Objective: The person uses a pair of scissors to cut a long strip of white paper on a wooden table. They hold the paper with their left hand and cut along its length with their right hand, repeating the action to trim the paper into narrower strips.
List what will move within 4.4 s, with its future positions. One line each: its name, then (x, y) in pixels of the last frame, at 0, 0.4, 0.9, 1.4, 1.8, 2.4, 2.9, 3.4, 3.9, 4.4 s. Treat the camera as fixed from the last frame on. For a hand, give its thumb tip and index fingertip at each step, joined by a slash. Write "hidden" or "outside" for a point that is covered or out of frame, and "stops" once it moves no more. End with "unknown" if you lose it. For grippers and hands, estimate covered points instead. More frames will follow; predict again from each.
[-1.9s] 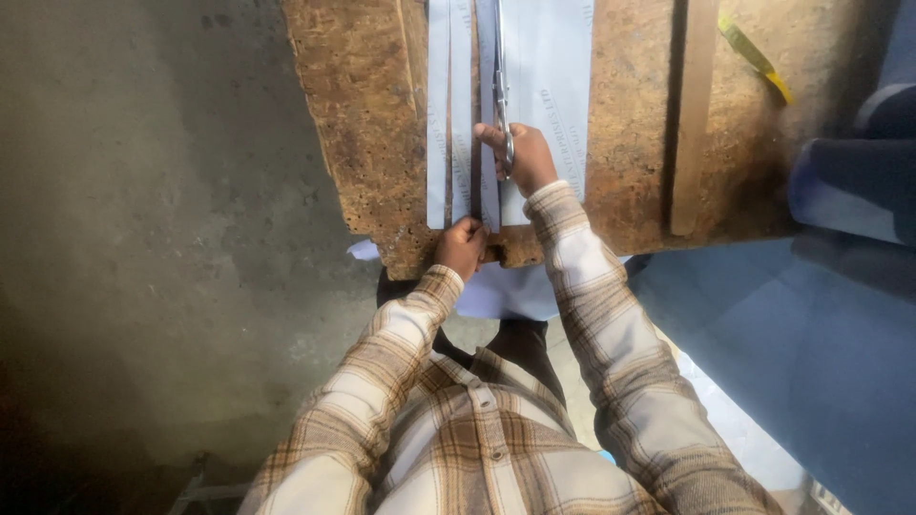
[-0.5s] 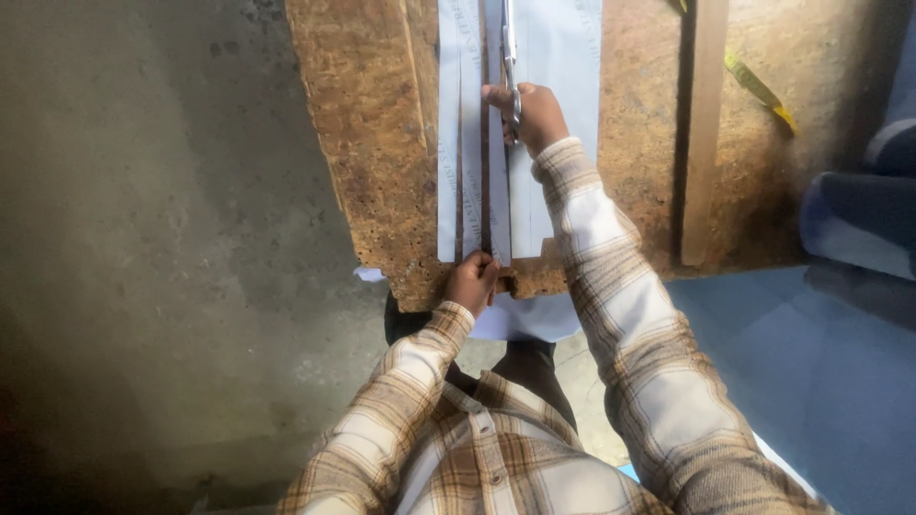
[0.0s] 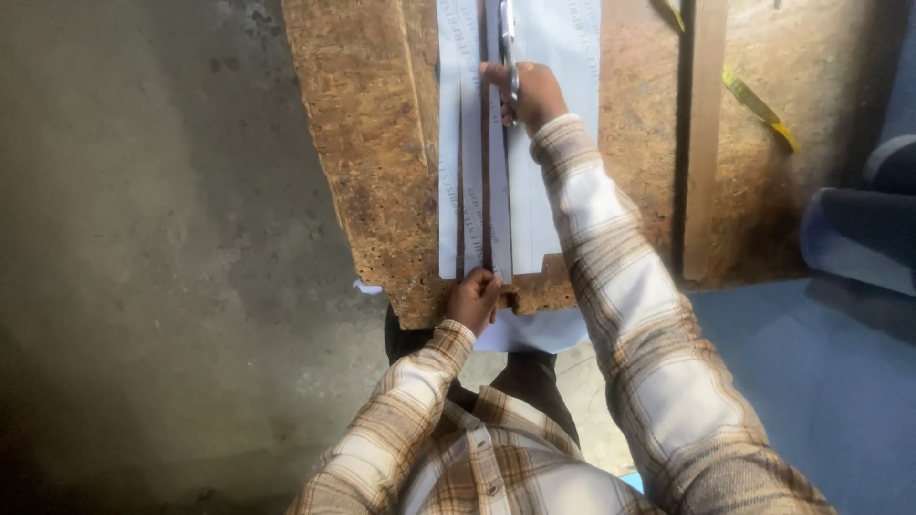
large metal scissors: (510, 47) (508, 17) (506, 3) outside outside (524, 155) (574, 347) (555, 354) (553, 363) (534, 335)
long white paper sheet: (515, 129) (513, 122) (514, 110) (514, 103) (514, 97) (513, 86) (511, 181) (513, 203) stops
left hand: (499, 280)/(497, 293) (499, 281)/(497, 296) (498, 280)/(496, 295) (499, 281)/(495, 295) (499, 280)/(495, 294) (491, 277)/(496, 281) (466, 268)/(467, 271) (500, 269)/(494, 252) (519, 252)/(517, 257) (497, 257)/(491, 255)
right hand: (480, 66)/(489, 89) (475, 32)/(496, 64) (477, 30)/(494, 50) outside/(488, 16) outside/(486, 8) (522, 206)/(522, 235) (574, 397)/(579, 416) (550, 398)/(557, 414) (553, 410)/(556, 426) (519, 378)/(526, 387)

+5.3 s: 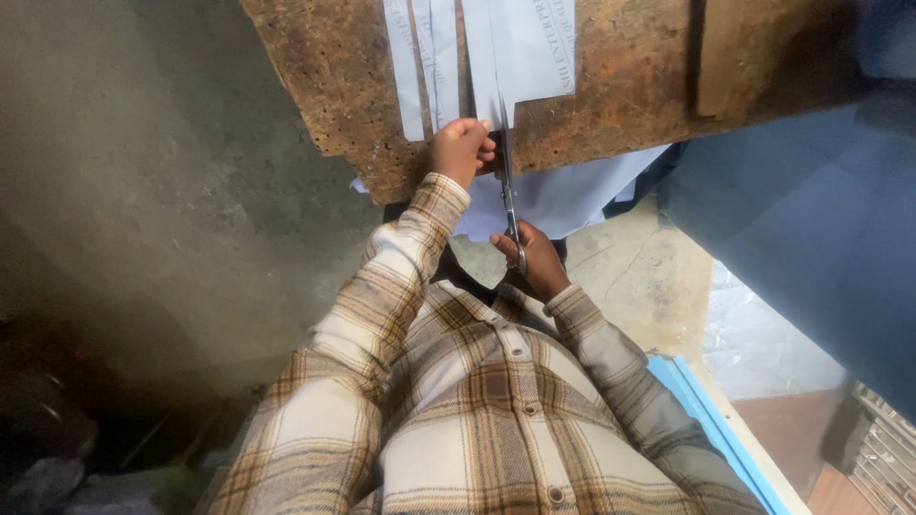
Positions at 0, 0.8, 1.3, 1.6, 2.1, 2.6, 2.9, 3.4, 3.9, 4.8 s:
large metal scissors: (510, 195) (508, 192) (504, 157) (505, 154) (503, 140) (500, 116) (499, 90) (499, 72) (495, 38) outside
long white paper sheet: (481, 57) (481, 55) (479, 52) (480, 51) (478, 47) (478, 45) (479, 44) (480, 37) (478, 29) (475, 9)
right hand: (489, 236)/(505, 245) (490, 234)/(506, 249) (481, 206)/(499, 218) (484, 203)/(502, 217) (476, 191)/(497, 208) (470, 169)/(495, 188) (468, 143)/(488, 159) (473, 131)/(492, 146) (469, 92)/(494, 112) (457, 47)/(488, 70)

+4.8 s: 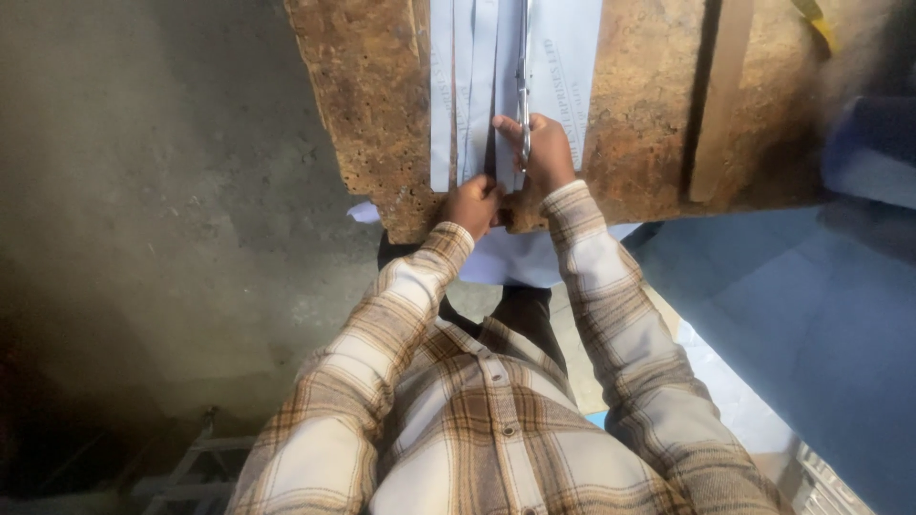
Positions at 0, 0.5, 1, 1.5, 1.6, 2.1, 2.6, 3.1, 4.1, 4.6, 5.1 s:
large metal scissors: (524, 80) (526, 40) outside outside outside outside outside outside outside outside outside
long white paper sheet: (511, 89) (510, 76) (512, 62) (512, 46) (512, 45) (514, 29) (513, 9) (515, 0) outside outside outside
left hand: (503, 191)/(504, 191) (504, 191)/(504, 192) (504, 189)/(502, 206) (505, 189)/(503, 204) (507, 190)/(503, 205) (505, 194)/(503, 199) (506, 191)/(502, 207) (505, 190)/(501, 207) (503, 191)/(499, 208) (505, 193)/(498, 209) (512, 197)/(505, 208)
right hand: (491, 118)/(515, 140) (490, 85)/(515, 108) (493, 35)/(513, 59) (495, 18)/(515, 43) outside/(510, 24) outside/(515, 22) outside outside outside outside outside

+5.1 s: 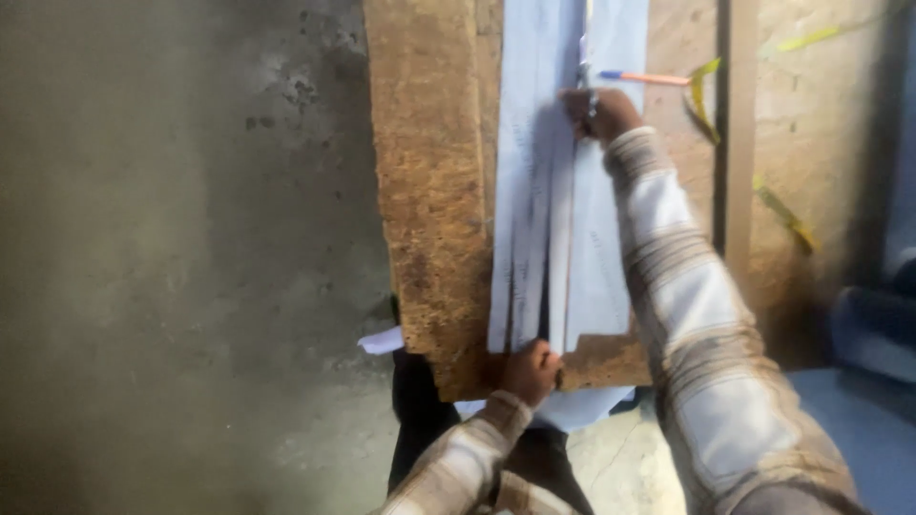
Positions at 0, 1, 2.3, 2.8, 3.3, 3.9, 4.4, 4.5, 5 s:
large metal scissors: (585, 66) (555, 397) (544, 509) (438, 330) (509, 189) (548, 117) (529, 83) (533, 80) (527, 49)
long white paper sheet: (564, 164) (579, 147) (579, 147) (579, 147) (579, 147) (579, 147) (554, 114) (559, 103) (555, 75)
left hand: (555, 354)/(548, 364) (270, 389)/(275, 392) (161, 367)/(168, 366) (67, 192)/(80, 195) (301, 75)/(303, 82) (478, 71)/(475, 73) (496, 15)/(495, 22) outside/(502, 3) outside
right hand: (562, 97)/(563, 98) (524, 431)/(538, 443) (492, 493)/(485, 499) (395, 364)/(410, 379) (476, 225)/(499, 254) (538, 159)/(559, 174) (514, 112)/(523, 132) (514, 107)/(523, 128) (506, 75)/(520, 95)

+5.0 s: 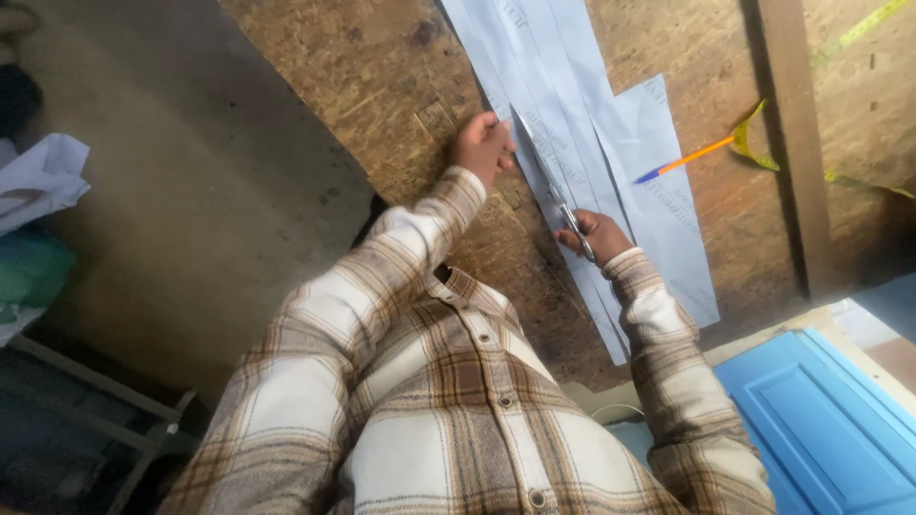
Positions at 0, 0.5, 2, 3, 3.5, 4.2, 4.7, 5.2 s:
large metal scissors: (554, 190) (555, 189) (527, 140) (503, 83) (497, 75) (488, 44) (471, 2) outside
long white paper sheet: (580, 146) (579, 146) (576, 145) (566, 118) (560, 98) (560, 92) (555, 91) (552, 86)
left hand: (506, 124)/(500, 117) (505, 120)/(507, 127) (503, 124)/(505, 134) (499, 130)/(504, 134) (501, 132)/(504, 131) (500, 121)/(506, 127) (495, 129)/(505, 139) (499, 133)/(506, 142)
right hand: (551, 239)/(566, 239) (550, 236)/(566, 238) (525, 192)/(545, 195) (498, 143)/(518, 146) (490, 134)/(515, 141) (482, 107)/(502, 114) (462, 67)/(489, 74) (466, 58)/(484, 61)

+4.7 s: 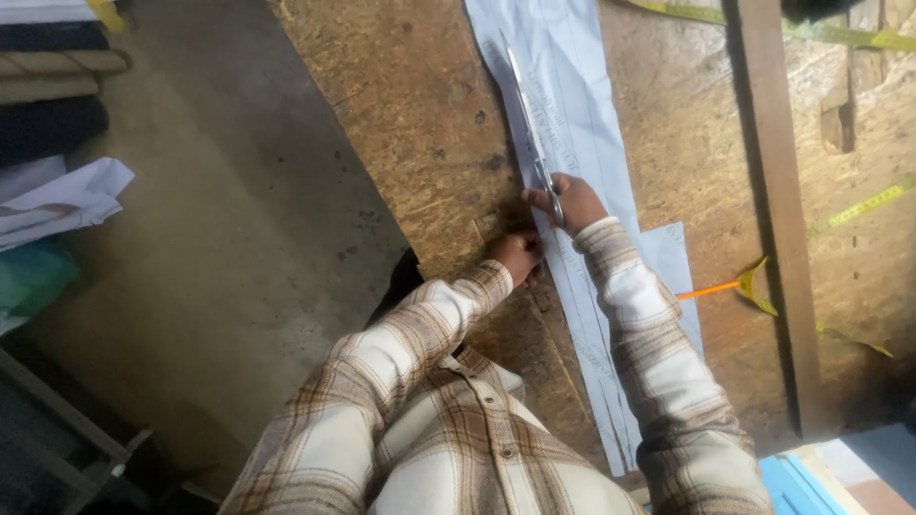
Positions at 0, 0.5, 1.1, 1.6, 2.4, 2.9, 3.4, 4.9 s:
large metal scissors: (537, 146) (533, 135) (527, 120) (516, 84) (506, 47) outside outside outside
long white paper sheet: (587, 215) (583, 204) (580, 191) (576, 188) (571, 173) (564, 155) (560, 149) (536, 109)
left hand: (540, 245)/(547, 254) (542, 248)/(547, 255) (546, 252)/(542, 262) (546, 254)/(541, 263) (545, 256)/(542, 267) (543, 255)/(539, 269) (545, 255)/(539, 270) (545, 251)/(531, 267)
right hand: (521, 192)/(541, 199) (524, 185)/(537, 189) (523, 171)/(533, 176) (505, 141)/(525, 150) (497, 105)/(515, 115) (487, 60)/(506, 72) (479, 29)/(494, 40) outside

